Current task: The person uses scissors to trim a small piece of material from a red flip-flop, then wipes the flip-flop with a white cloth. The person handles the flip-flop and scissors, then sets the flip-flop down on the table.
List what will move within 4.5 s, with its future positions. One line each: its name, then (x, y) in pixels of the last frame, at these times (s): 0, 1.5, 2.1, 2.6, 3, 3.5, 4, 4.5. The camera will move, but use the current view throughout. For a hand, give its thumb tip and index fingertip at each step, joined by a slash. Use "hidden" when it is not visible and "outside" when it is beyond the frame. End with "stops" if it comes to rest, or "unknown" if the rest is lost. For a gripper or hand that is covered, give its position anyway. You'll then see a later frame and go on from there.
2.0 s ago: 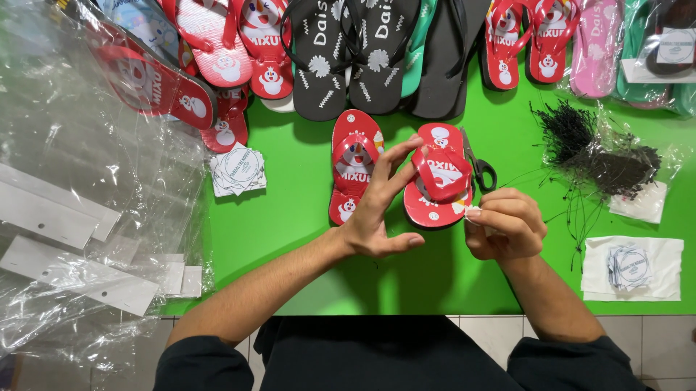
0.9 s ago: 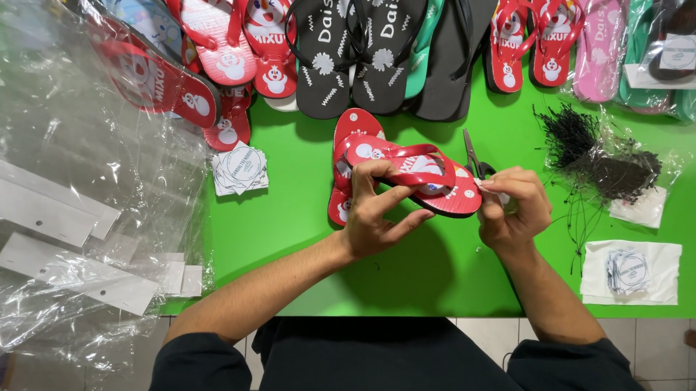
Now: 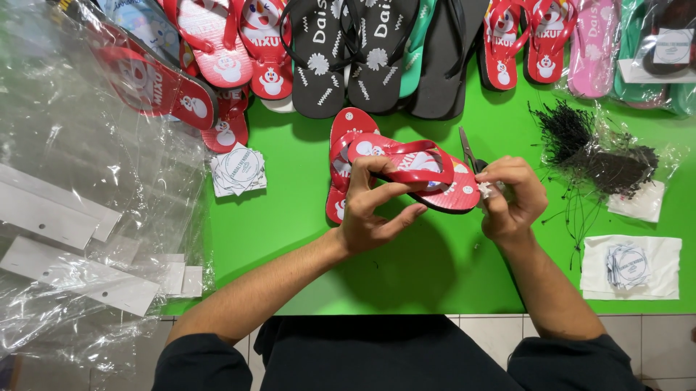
small red MIXUE flip-flop: (414, 174) (447, 217) stops
small red MIXUE flip-flop: (349, 167) (349, 167) (406, 180) (404, 195) stops
crumpled white cloth: (487, 190) (469, 169) (467, 173) (475, 171) (462, 190) (462, 186) (429, 223) (429, 217)
left hand: (421, 205)/(415, 187) (400, 193)/(405, 177) (402, 209)/(409, 159) (417, 200)/(409, 169) (418, 190)/(422, 178) (420, 191)/(420, 183) (419, 188)/(412, 184) (419, 188)/(410, 183)
right hand: (489, 185)/(481, 179) (476, 158)/(470, 156) (471, 164)/(466, 161) (486, 164)/(483, 155) (444, 201)/(457, 177) (454, 183)/(452, 179) (424, 224)/(424, 224) (422, 220)/(421, 221)

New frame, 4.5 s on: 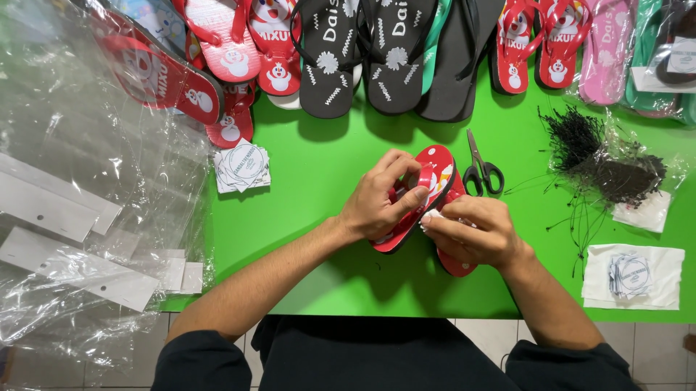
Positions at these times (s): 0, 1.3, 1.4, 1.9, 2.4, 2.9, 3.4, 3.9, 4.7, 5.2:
crumpled white cloth: (435, 219) (466, 214) (466, 214) (466, 214) (460, 209) (443, 232) (436, 235) (441, 224) (443, 217) (443, 217)
left hand: (426, 189)/(417, 184) (424, 188)/(414, 184) (425, 188)/(414, 184) (422, 185)/(412, 181) (420, 185)/(412, 181) (415, 179)/(410, 175) stops
right hand: (428, 221)/(427, 223) (451, 196)/(443, 193) (450, 195)/(442, 193) (451, 196)/(441, 194) (447, 198)/(441, 189) (424, 235)/(414, 233) (422, 241)/(407, 240) (427, 227)/(413, 223) (429, 221)/(416, 216) (428, 219)/(416, 213)

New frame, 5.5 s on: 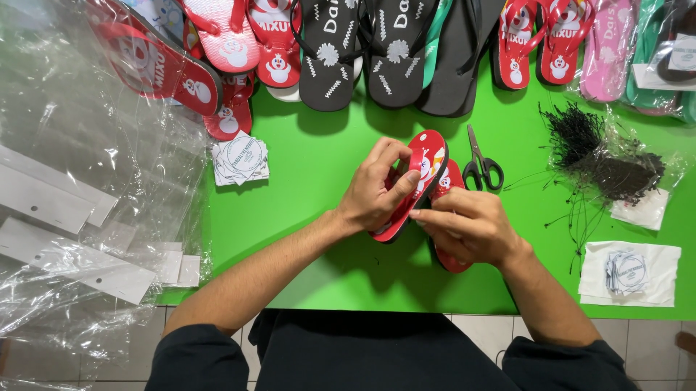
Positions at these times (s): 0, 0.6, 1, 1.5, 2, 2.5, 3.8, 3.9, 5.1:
crumpled white cloth: (446, 211) (446, 210) (442, 218) (437, 229) (442, 204) (413, 243) (459, 189) (457, 190) (492, 192)
right hand: (425, 222)/(416, 215) (431, 212)/(423, 194) (424, 235)/(412, 230) (427, 229)/(421, 217) (423, 211)/(431, 191) (413, 240)/(409, 244) (458, 187)/(462, 183) (462, 187)/(460, 182) (518, 193)/(484, 191)

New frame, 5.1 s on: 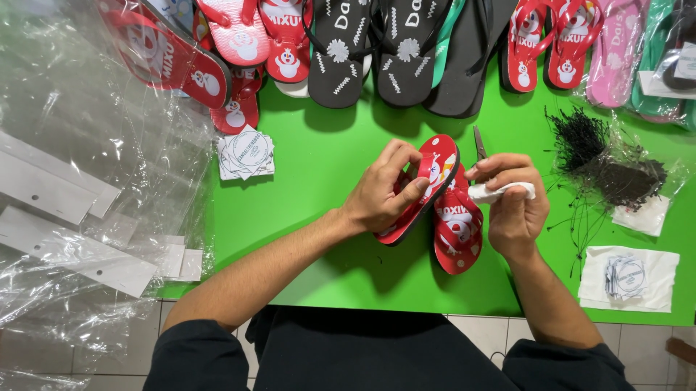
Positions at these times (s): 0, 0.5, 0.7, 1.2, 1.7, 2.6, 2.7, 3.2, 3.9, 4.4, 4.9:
crumpled white cloth: (499, 192) (497, 191) (492, 185) (495, 178) (498, 168) (500, 172) (501, 173) (504, 171) (518, 171) (506, 176) (501, 173)
right hand: (525, 193)/(490, 190) (558, 191)/(490, 186) (503, 182)/(481, 162) (497, 192)/(499, 161) (499, 183)/(490, 149) (498, 183)/(500, 166) (494, 180)/(503, 168) (502, 173)/(505, 158) (512, 172)/(518, 167) (522, 162)/(512, 173) (502, 184)/(498, 164)

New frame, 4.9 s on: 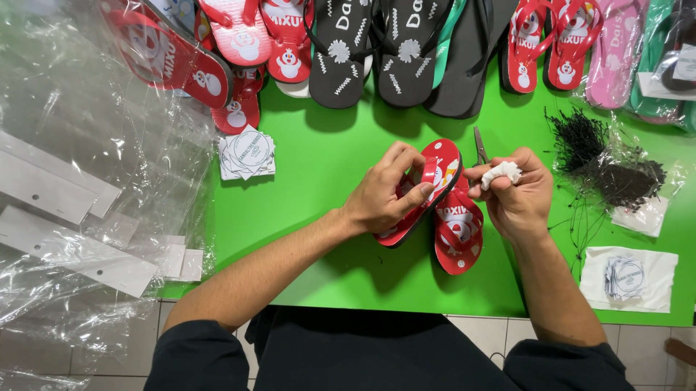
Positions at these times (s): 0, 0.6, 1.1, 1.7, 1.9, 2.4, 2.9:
crumpled white cloth: (501, 174) (478, 179) (468, 183) (458, 196) (452, 215) (448, 223) (428, 242)
right hand: (502, 185)/(498, 165) (469, 184)/(477, 168) (458, 186)/(466, 171) (451, 193)/(457, 183) (442, 210)/(443, 206) (437, 219)/(437, 215) (426, 239)/(420, 236)

